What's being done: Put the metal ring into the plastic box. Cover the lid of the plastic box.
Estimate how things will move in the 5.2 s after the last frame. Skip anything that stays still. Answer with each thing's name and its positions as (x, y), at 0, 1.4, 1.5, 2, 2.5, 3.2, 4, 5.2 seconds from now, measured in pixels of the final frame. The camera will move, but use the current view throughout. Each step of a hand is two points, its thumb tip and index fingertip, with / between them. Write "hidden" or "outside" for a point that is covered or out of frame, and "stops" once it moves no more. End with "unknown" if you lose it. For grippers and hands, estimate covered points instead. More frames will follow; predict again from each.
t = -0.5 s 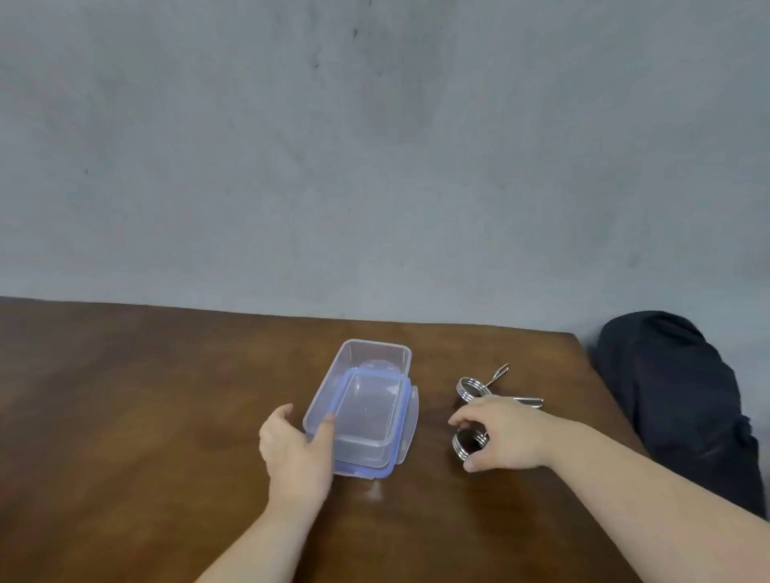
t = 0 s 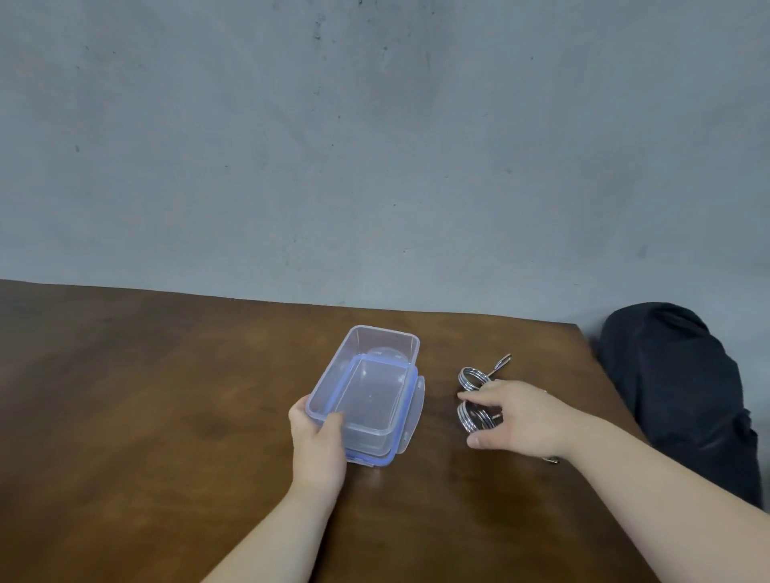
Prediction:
clear plastic box: (366, 388) (417, 407) (421, 399) (423, 396) (434, 398) (432, 398) (443, 388) (470, 410)
clear lid with blue rim: (374, 409) (413, 420) (415, 415) (417, 414) (426, 415) (425, 416) (423, 419) (444, 425)
metal spring ring with handles: (479, 417) (385, 387) stops
metal spring ring with handles: (475, 380) hidden hidden (498, 382) (445, 317) (420, 384) (454, 390) (454, 390)
left hand: (339, 416)/(323, 396) (363, 374)/(373, 361) (364, 371)/(369, 360) (363, 374)/(366, 357) (378, 365)/(381, 351) (380, 360)/(387, 353) (359, 422)/(365, 380) (391, 346)/(396, 364)
right hand: (465, 437)/(454, 386) (380, 377)/(381, 368) (429, 342)/(423, 344) (500, 407)/(471, 377) (437, 345)/(432, 320) (411, 401)/(411, 370) (440, 405)/(461, 417) (501, 393)/(507, 417)

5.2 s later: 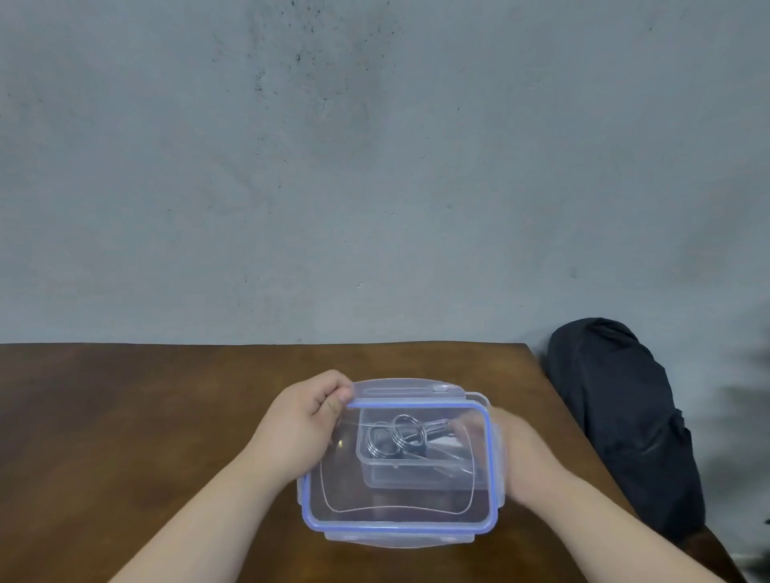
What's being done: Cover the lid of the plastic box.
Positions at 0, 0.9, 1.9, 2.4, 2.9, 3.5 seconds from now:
clear lid with blue rim: (399, 464) (430, 420) (430, 431) stops
left hand: (343, 387)/(349, 405) (369, 391)/(375, 393) (364, 404)/(371, 401) (377, 414)/(382, 387) (418, 442)/(398, 383) (404, 481)/(416, 391)
right hand: (455, 422)/(463, 446) (484, 376)/(493, 402) (483, 389)/(471, 405) (480, 398)/(464, 388) (461, 395)/(458, 371) (468, 482)/(435, 393)

